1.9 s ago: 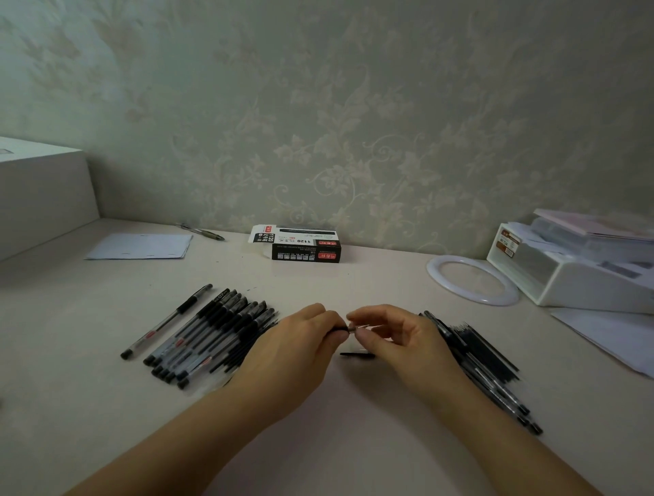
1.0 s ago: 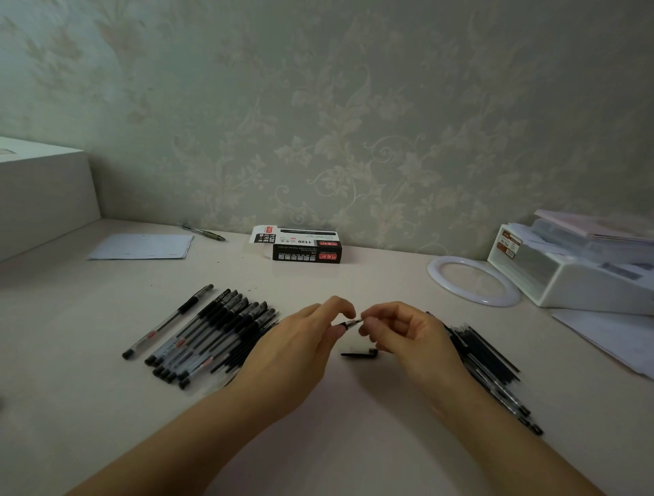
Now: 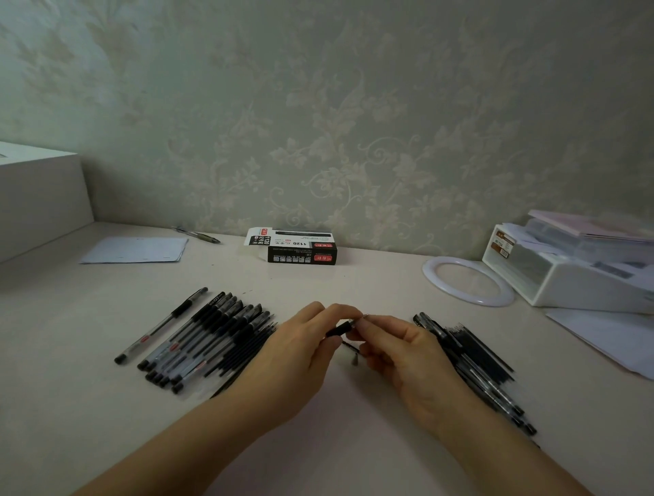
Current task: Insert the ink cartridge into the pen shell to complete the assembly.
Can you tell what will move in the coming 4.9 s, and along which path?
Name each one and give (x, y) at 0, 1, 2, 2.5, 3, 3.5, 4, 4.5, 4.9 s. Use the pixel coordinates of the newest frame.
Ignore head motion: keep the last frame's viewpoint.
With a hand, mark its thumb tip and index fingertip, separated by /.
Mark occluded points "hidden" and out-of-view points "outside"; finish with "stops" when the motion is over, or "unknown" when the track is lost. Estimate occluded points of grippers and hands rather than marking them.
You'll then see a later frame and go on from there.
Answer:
clear pen barrel with black grip: (337, 330) (276, 327) (333, 319) (327, 330) (326, 330) (324, 335) (322, 331) (322, 340) (329, 343)
small metal pen tip cone: (356, 360) (356, 360) (356, 360) (356, 360) (356, 360) (356, 360) (353, 358) (357, 329) (351, 341)
black ink cartridge: hidden hidden (449, 392) (404, 305) (393, 308) (376, 314) (348, 320) hidden hidden
left hand: (342, 335)/(369, 315) (287, 333)/(271, 331) (350, 320)/(338, 322) (341, 325)/(347, 324) (343, 327)/(350, 327) (350, 329)/(354, 330) (339, 324)/(347, 323) (346, 335)/(358, 331) (350, 345)/(348, 343)
right hand: (359, 323)/(346, 320) (452, 319)/(449, 329) (325, 356)/(321, 342) (417, 298)/(400, 305) (407, 296)/(391, 307) (385, 301)/(371, 313) (351, 354)/(349, 354) (359, 329)/(354, 324) (351, 331)/(351, 352)

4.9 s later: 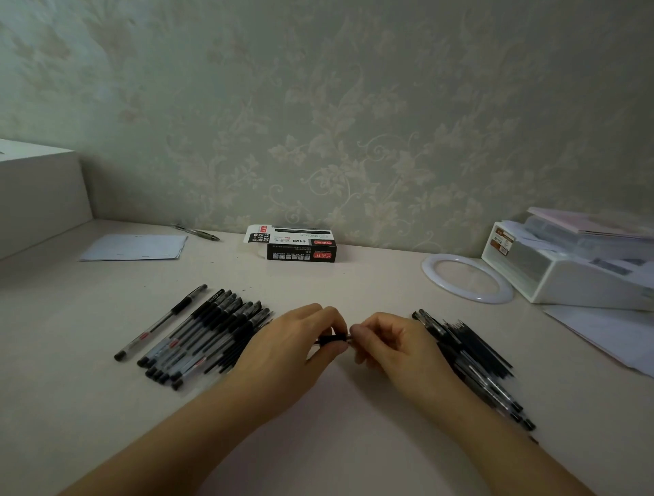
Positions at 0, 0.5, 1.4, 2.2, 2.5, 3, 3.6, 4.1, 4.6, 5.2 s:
clear pen barrel with black grip: (329, 340) (330, 342) (339, 332) (319, 331) (323, 333) (330, 335) (167, 317) (129, 347) (166, 321) (166, 321)
clear pen cap with black clip: (355, 343) (355, 343) (355, 343) (351, 332) (346, 334) (345, 337) (214, 283) hidden hidden hidden
small metal pen tip cone: (350, 337) (354, 341) (354, 329) (337, 330) hidden hidden hidden hidden hidden hidden
clear pen barrel with black grip: (482, 400) (482, 400) (482, 400) (482, 400) (482, 400) hidden hidden hidden (411, 399) (324, 346)
clear pen cap with black clip: hidden hidden hidden hidden hidden hidden hidden hidden (388, 335) (347, 337)
left hand: (349, 341)/(347, 340) (352, 344)/(349, 342) (348, 338)/(358, 325) (327, 325)/(337, 318) (336, 328)/(344, 324) (339, 328)/(349, 327) (190, 292)/(199, 282) (192, 296)/(198, 289) (375, 359)/(354, 360) (351, 336)/(325, 364)
right hand: (351, 327)/(350, 348) (354, 320)/(355, 356) (354, 327)/(366, 357) (358, 335)/(354, 331) (351, 337)/(346, 329) (348, 343)/(345, 332) (375, 327)/(375, 319) (393, 355)/(412, 353) (381, 311)/(379, 320) (349, 331)/(349, 340)

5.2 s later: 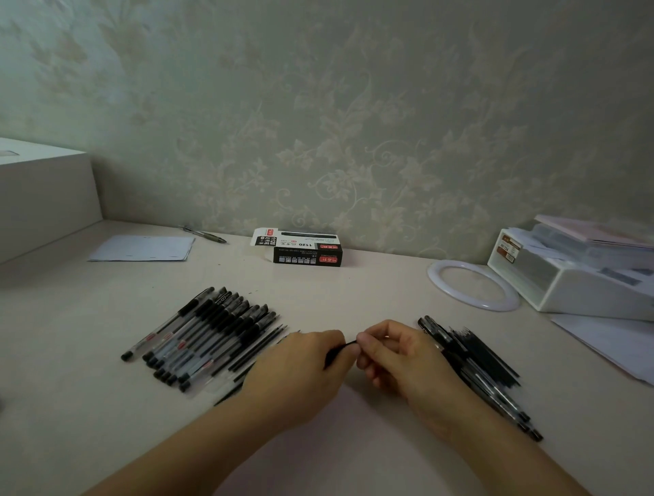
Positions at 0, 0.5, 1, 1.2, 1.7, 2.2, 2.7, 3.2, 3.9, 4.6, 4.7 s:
clear pen barrel with black grip: (335, 353) (323, 344) (333, 343) (333, 341) (344, 337) (343, 338) (344, 338) (336, 335) (344, 333) (288, 325) (282, 329)
clear pen cap with black clip: (356, 343) (362, 325) (354, 352) (362, 355) stops
small metal pen tip cone: hidden hidden (350, 335) (353, 333) (360, 335) (359, 338) (364, 334) (354, 368) stops
black ink cartridge: hidden hidden hidden hidden hidden hidden hidden (354, 331) (363, 325) (294, 336) (290, 338)
left hand: (358, 342)/(331, 369) (363, 336)/(304, 365) (342, 338)/(328, 340) (345, 337)/(332, 337) (349, 333)/(347, 342) (351, 335)/(348, 343) (351, 334)/(349, 342) (343, 329)/(339, 337) (355, 332)/(352, 334) (296, 328)/(280, 327) (293, 337)/(273, 332)
right hand: (355, 336)/(356, 346) (374, 316)/(370, 327) (361, 353)/(363, 355) (363, 327)/(359, 326) (357, 339)/(350, 327) (357, 330)/(357, 328) (363, 328)/(361, 332) (348, 368)/(355, 366) (372, 323)/(361, 324) (454, 327)/(458, 336) (453, 329)/(457, 337)

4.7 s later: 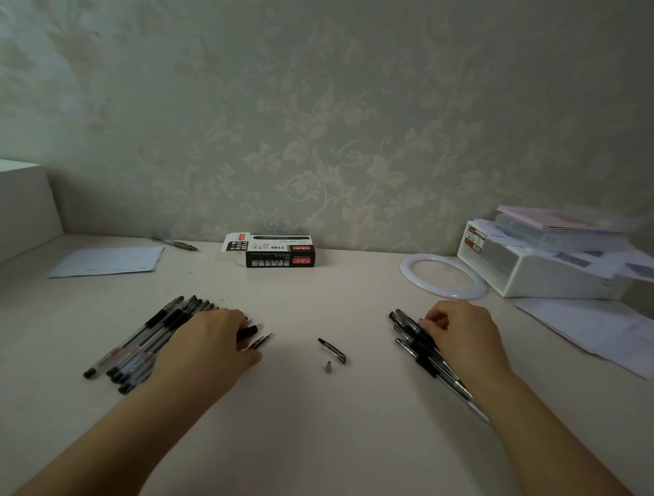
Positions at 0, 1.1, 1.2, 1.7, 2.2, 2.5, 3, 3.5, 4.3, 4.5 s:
clear pen barrel with black grip: (246, 332) (304, 314) (319, 326) (299, 342) (301, 343) (303, 343) (300, 342) (297, 344) (303, 349) (304, 348)
small metal pen tip cone: (328, 367) (328, 367) (328, 367) (328, 367) (328, 367) (328, 367) (328, 367) (340, 325) (324, 345) (324, 345)
black ink cartridge: hidden hidden hidden (371, 313) (361, 316) (361, 317) (334, 322) (321, 336) hidden hidden
left hand: (263, 340)/(243, 337) (311, 312)/(303, 312) (330, 327)/(321, 325) (315, 338)/(310, 346) (319, 340)/(315, 348) (322, 340)/(318, 348) (317, 338)/(314, 350) (311, 334)/(311, 341) (323, 349)/(324, 345) (323, 348)/(322, 344)
right hand: (421, 320)/(425, 327) (296, 358)/(297, 345) (298, 365)/(294, 368) (375, 302)/(364, 317) (371, 303)/(359, 316) (370, 303)/(359, 316) (310, 342)/(315, 341) (340, 326)/(339, 328) (323, 337)/(324, 358) (322, 331)/(327, 353)

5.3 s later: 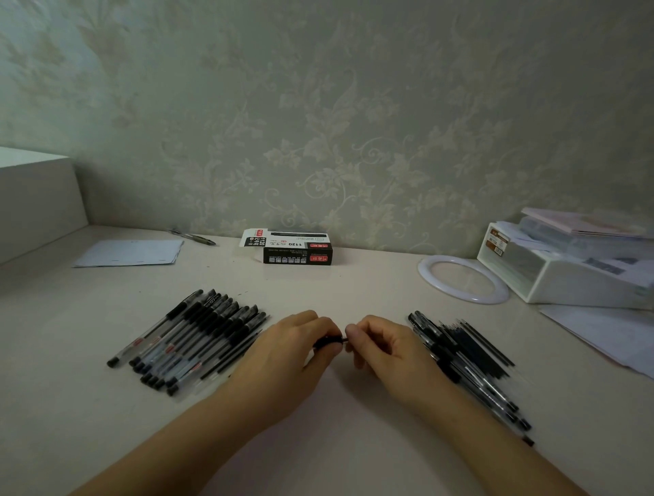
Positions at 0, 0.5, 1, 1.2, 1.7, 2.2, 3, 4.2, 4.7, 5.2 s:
clear pen barrel with black grip: (326, 342) (326, 335) (305, 328) (307, 334) (318, 335) (323, 335) (164, 318) (171, 326) stops
clear pen cap with black clip: hidden hidden (344, 345) (342, 332) (342, 337) (342, 338) (208, 291) hidden hidden hidden
small metal pen tip cone: (346, 340) (345, 334) (326, 323) (327, 332) hidden hidden hidden hidden hidden hidden
clear pen barrel with black grip: hidden hidden hidden hidden hidden hidden hidden (415, 395) (326, 350) (317, 340)
clear pen cap with black clip: hidden hidden hidden hidden hidden hidden hidden (383, 336) (347, 338) (356, 317)
left hand: (342, 341)/(346, 342) (342, 335)/(344, 334) (315, 322)/(318, 323) (320, 328)/(323, 329) (333, 333)/(336, 331) (337, 330)/(340, 328) (187, 298)/(194, 297) (351, 347)/(346, 354) (343, 342)/(338, 358) (352, 336)/(301, 357)
right hand: (344, 328)/(347, 352) (346, 325)/(341, 347) (347, 345)/(342, 343) (356, 335)/(349, 334) (346, 339)/(337, 333) (347, 339)/(337, 333) (360, 331)/(354, 327) (380, 318)/(382, 338) (348, 330)/(347, 341) (364, 314)/(364, 323)

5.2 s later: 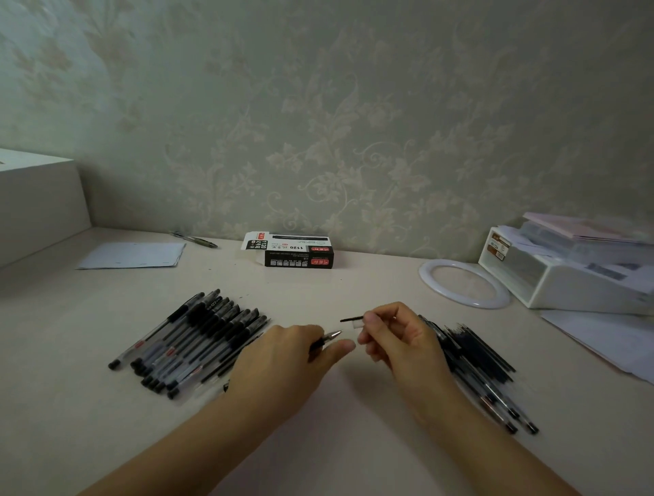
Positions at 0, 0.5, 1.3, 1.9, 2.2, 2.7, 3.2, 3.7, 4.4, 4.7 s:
clear pen barrel with black grip: (318, 344) (320, 344) (334, 342) (332, 348) (333, 343) (337, 338) (335, 344) (329, 336) (327, 338) (334, 338)
clear pen cap with black clip: (357, 321) (349, 349) hidden hidden hidden hidden hidden (347, 341) (347, 341) hidden
small metal pen tip cone: (334, 334) (338, 337) (345, 338) (350, 342) (352, 339) (350, 337) (353, 337) (348, 353) (354, 354) (354, 360)
left hand: (352, 341)/(302, 361) (332, 340)/(323, 339) (339, 339)/(341, 349) (347, 352)/(349, 346) (345, 346)/(341, 347) (344, 338)/(345, 341) (346, 348)/(352, 340) (334, 338)/(351, 323) (335, 338)/(351, 323) (344, 341)/(356, 325)
right hand: (365, 318)/(364, 327) (360, 345)/(361, 349) (346, 339)/(342, 323) (347, 335)/(349, 342) (346, 334)/(346, 319) (348, 330)/(349, 327) (352, 333)/(350, 337) (348, 357)/(344, 354) (350, 355)/(345, 347) (352, 330)/(344, 331)

